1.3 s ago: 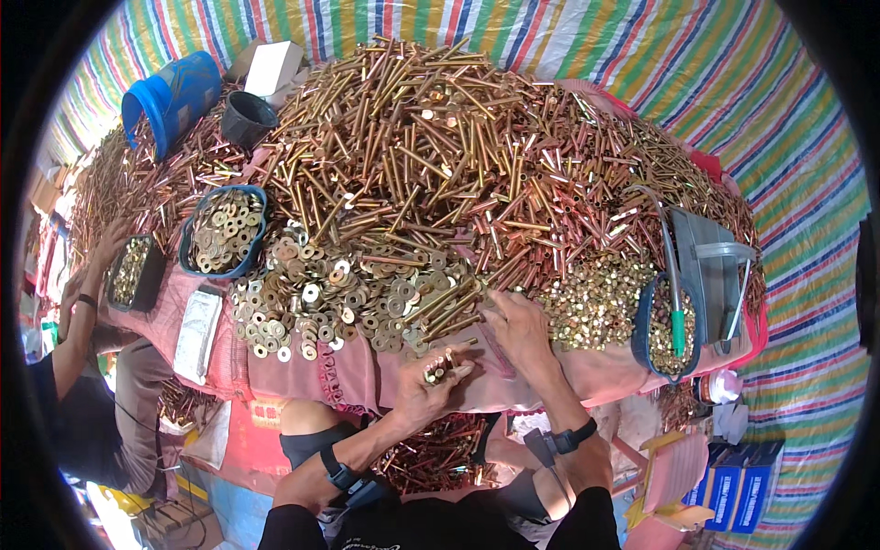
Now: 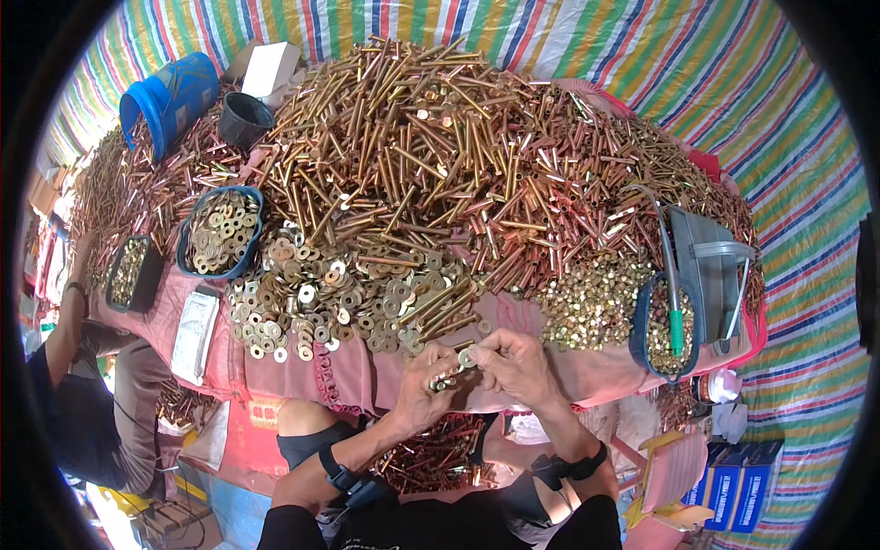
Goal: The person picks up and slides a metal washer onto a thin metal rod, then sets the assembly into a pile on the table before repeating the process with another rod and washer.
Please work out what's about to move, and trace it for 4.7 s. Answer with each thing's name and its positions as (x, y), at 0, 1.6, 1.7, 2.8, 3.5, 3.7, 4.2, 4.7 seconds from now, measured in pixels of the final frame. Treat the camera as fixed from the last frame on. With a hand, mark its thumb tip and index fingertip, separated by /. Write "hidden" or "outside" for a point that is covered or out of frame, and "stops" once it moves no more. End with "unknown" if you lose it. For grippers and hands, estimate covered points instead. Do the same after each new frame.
small brass nut: hidden hidden hidden hidden (499, 348) (491, 347) (474, 365) (474, 362)
right hand: (474, 349)/(477, 353) (489, 337)/(494, 315) (484, 340)/(492, 316) (515, 345)/(521, 337) (511, 335)/(497, 328) (503, 336)/(486, 326) (478, 364)/(472, 348) (466, 373)/(476, 362)

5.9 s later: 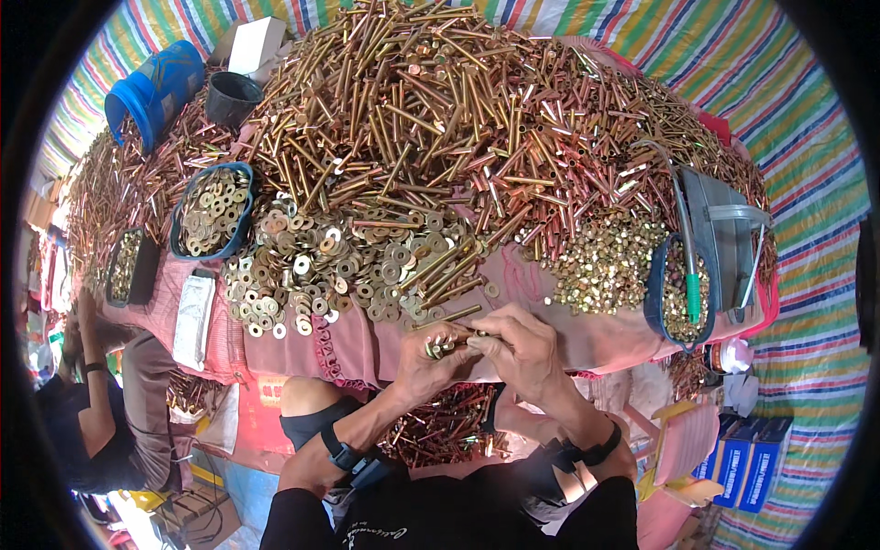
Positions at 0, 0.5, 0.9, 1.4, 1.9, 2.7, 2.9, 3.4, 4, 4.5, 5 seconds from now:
bunch of brass anchor bolts: (441, 346) (445, 350) (444, 350) (444, 351) (442, 350) (444, 354) (443, 353) (445, 354) (422, 342) (437, 338) (434, 320)
thin brass rod: (457, 315) (457, 315) (457, 315) (457, 315) (457, 315) (457, 315) (457, 315) (457, 315) (458, 315) (469, 330) (461, 318)
left hand: (475, 348)/(471, 341) (469, 354)/(462, 345) (461, 357)/(460, 348) (468, 355)/(459, 350) (470, 360)/(465, 348) (464, 364)/(469, 351) (462, 362)/(466, 350) (465, 365)/(463, 358) (456, 337)/(459, 334) (452, 336)/(459, 332) (465, 324)/(466, 319)
right hand: (475, 342)/(480, 325) (474, 346)/(473, 330) (462, 356)/(480, 338) (469, 352)/(475, 336) (460, 366)/(469, 337) (459, 370)/(476, 344) (459, 370)/(483, 347) (463, 369)/(477, 349) (474, 328)/(476, 312) (487, 328)/(489, 316) (494, 294)/(500, 285)

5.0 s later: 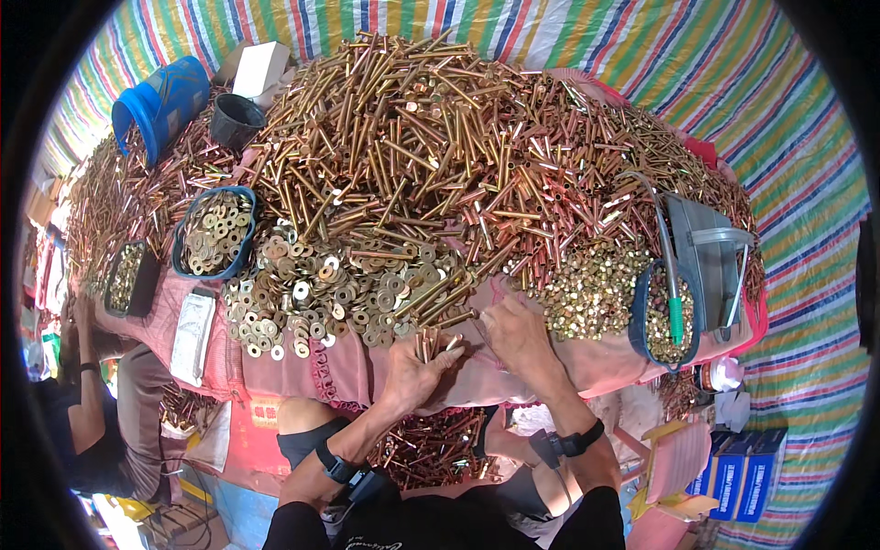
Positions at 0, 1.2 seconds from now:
right hand: (483, 322)/(489, 314) (496, 270)/(509, 266)

